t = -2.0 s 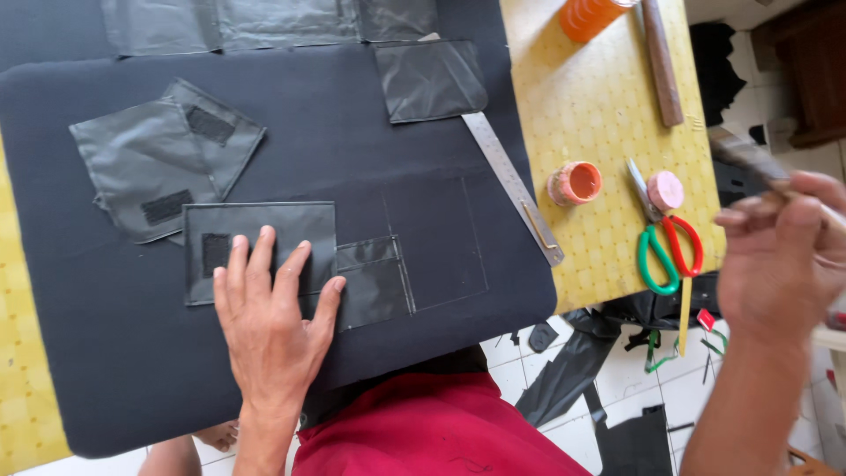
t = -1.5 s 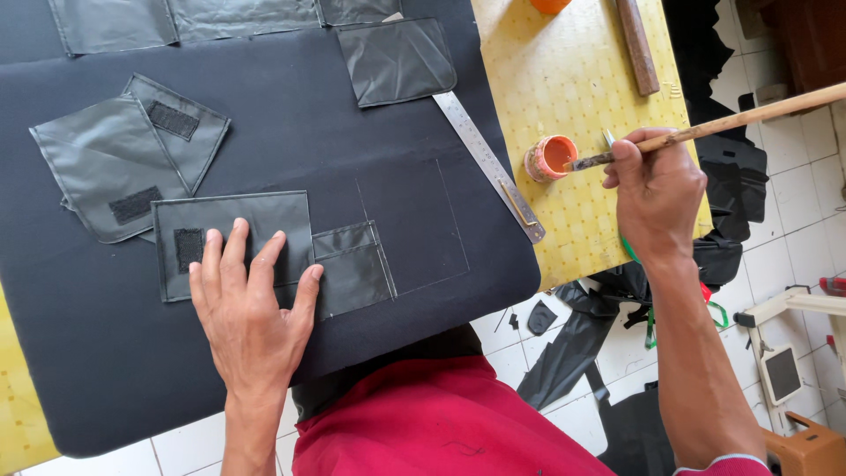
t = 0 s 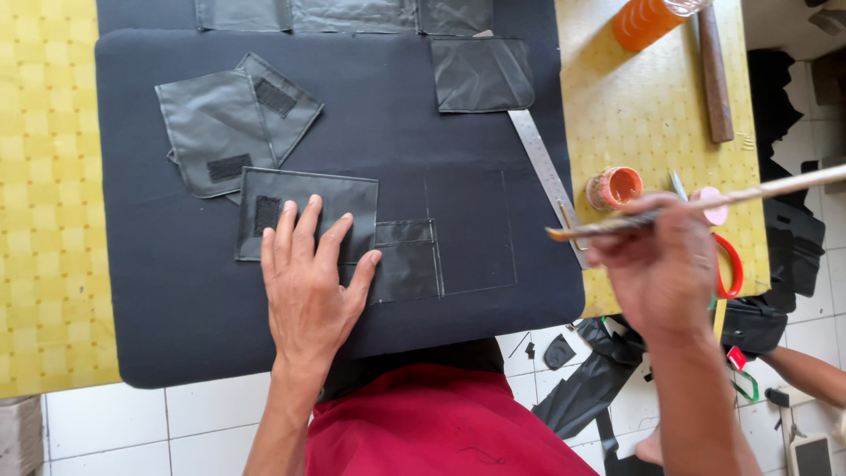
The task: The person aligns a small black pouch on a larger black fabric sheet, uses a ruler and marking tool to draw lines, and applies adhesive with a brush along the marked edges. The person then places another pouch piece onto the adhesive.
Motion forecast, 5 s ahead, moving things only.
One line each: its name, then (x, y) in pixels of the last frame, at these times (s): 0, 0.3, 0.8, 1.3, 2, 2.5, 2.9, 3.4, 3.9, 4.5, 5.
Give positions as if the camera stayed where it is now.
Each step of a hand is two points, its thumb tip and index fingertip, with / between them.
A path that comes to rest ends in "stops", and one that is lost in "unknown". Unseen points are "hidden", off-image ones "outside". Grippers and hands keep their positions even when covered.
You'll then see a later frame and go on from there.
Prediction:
long wooden-handled brush: (707, 204) (627, 103) (576, 90) (550, 105) (534, 127) (535, 129) (547, 153) (552, 157) (567, 187) (584, 220) (654, 240)
right hand: (665, 204)/(635, 210) (504, 155)/(503, 165) (464, 145)/(466, 155) (461, 145)/(467, 154) (454, 170)/(462, 178) (455, 165)/(462, 172) (468, 189)/(473, 199) (460, 211)/(468, 219) (462, 234)/(470, 240) (464, 269)/(472, 275) (588, 235)/(587, 241)

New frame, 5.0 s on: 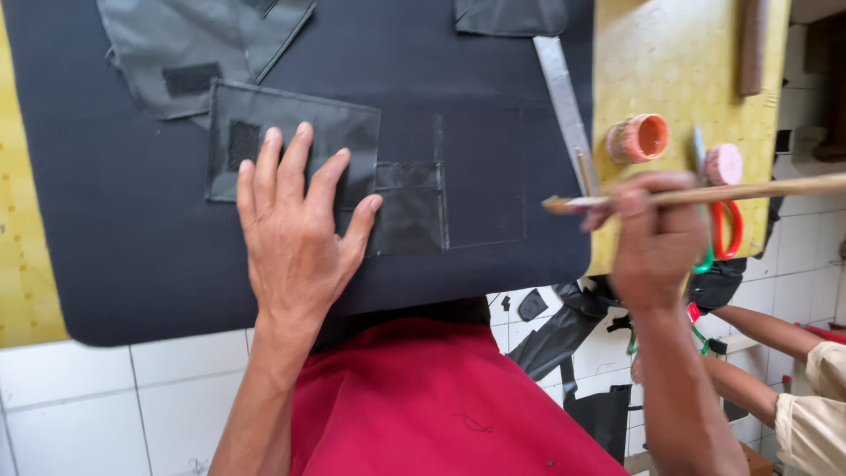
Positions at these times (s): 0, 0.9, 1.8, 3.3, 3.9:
long wooden-handled brush: (701, 194) outside (791, 78) (700, 60) (701, 73)
right hand: (624, 187)/(620, 193) (738, 121)/(733, 132) (622, 106)/(611, 115) (568, 99)/(564, 111) (568, 106)/(565, 117)

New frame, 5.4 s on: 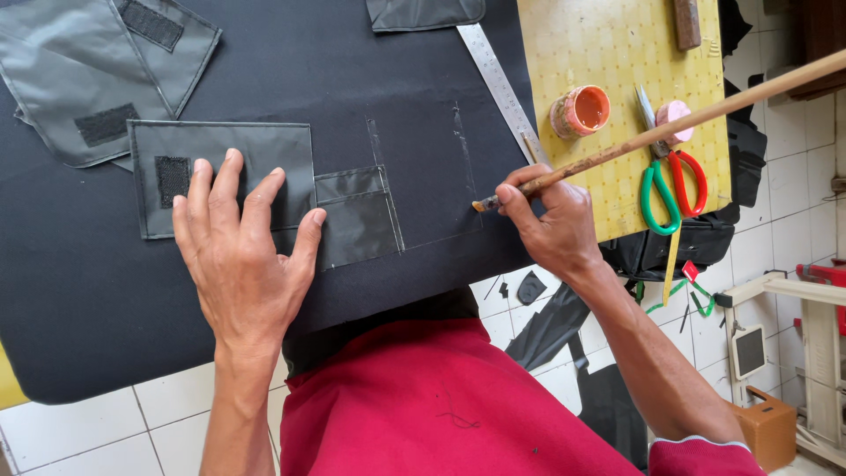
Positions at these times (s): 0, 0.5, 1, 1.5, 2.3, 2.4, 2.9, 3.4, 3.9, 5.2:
long wooden-handled brush: (661, 132) (673, 158) (796, 54) (775, 69) (561, 124) (547, 120) (512, 121) (544, 123) (576, 123) (630, 126)
left hand: (316, 211)/(277, 176) (317, 211)/(278, 176) (318, 213)/(278, 178) (311, 211)/(283, 188) (339, 258)/(322, 243) stops
right hand: (502, 186)/(507, 194) (512, 208)/(516, 215) (653, 73)/(649, 86) (661, 78)/(661, 87) (430, 242)/(432, 233) (424, 244)/(426, 234) (411, 249)/(417, 241) (442, 238)/(448, 233) (475, 229)/(479, 221) (481, 231)/(486, 223)

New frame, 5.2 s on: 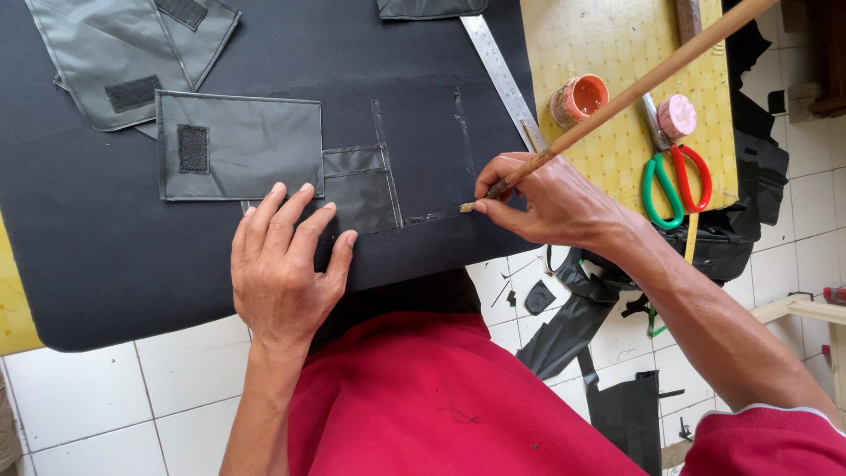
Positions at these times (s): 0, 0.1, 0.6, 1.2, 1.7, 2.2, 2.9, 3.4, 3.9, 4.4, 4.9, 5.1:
long wooden-handled brush: (624, 100) (630, 99) (648, 90) (663, 129) (731, 118) (783, 49) (706, 90) (712, 96) (742, 94) (704, 117) stops
black rectangular pouch with velcro: (241, 147) (241, 147) (241, 147) (241, 147) (241, 147) (236, 84) (303, 158) (298, 163) (319, 161) (328, 194) (319, 205) (320, 197)
left hand: (344, 225)/(328, 208) (345, 225)/(328, 208) (344, 225)/(328, 207) (344, 227)/(328, 209) (213, 177)/(128, 157) (191, 173)/(200, 195) (338, 207)/(294, 179) (340, 205)/(312, 162) (317, 208)/(325, 215) (279, 239)/(285, 236) (339, 220)/(331, 220) (338, 214)/(342, 189)
right hand: (480, 206)/(485, 199) (484, 205)/(489, 199) (494, 181)/(501, 177) (501, 200)/(506, 194) (673, 96)/(675, 103) (629, 71)/(628, 87) (631, 88)/(637, 94) (640, 91)/(644, 100) (646, 87)/(650, 92) (627, 111)/(637, 115) (622, 113)/(633, 116) (620, 116)/(630, 119)

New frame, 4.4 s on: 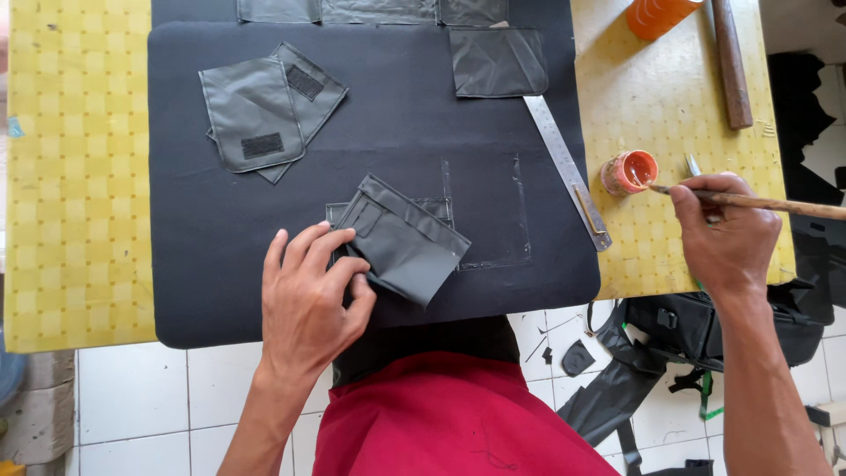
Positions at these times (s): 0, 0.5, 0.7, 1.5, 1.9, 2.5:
long wooden-handled brush: (749, 201) (749, 206) (750, 207) (824, 215) (666, 273) (811, 234)
black rectangular pouch with velcro: (400, 241) (390, 249) (391, 242) (409, 242) (483, 224) (614, 193)
left hand: (357, 275)/(362, 273) (405, 264)/(400, 263) (404, 258)/(412, 238) (425, 214)/(415, 218) (473, 187)/(474, 181) (653, 153)/(641, 150)
right hand: (674, 189)/(683, 193) (668, 191)/(679, 194) (667, 193)/(677, 196) (770, 186)/(766, 189) (640, 204)/(691, 174) (787, 130)/(826, 115)

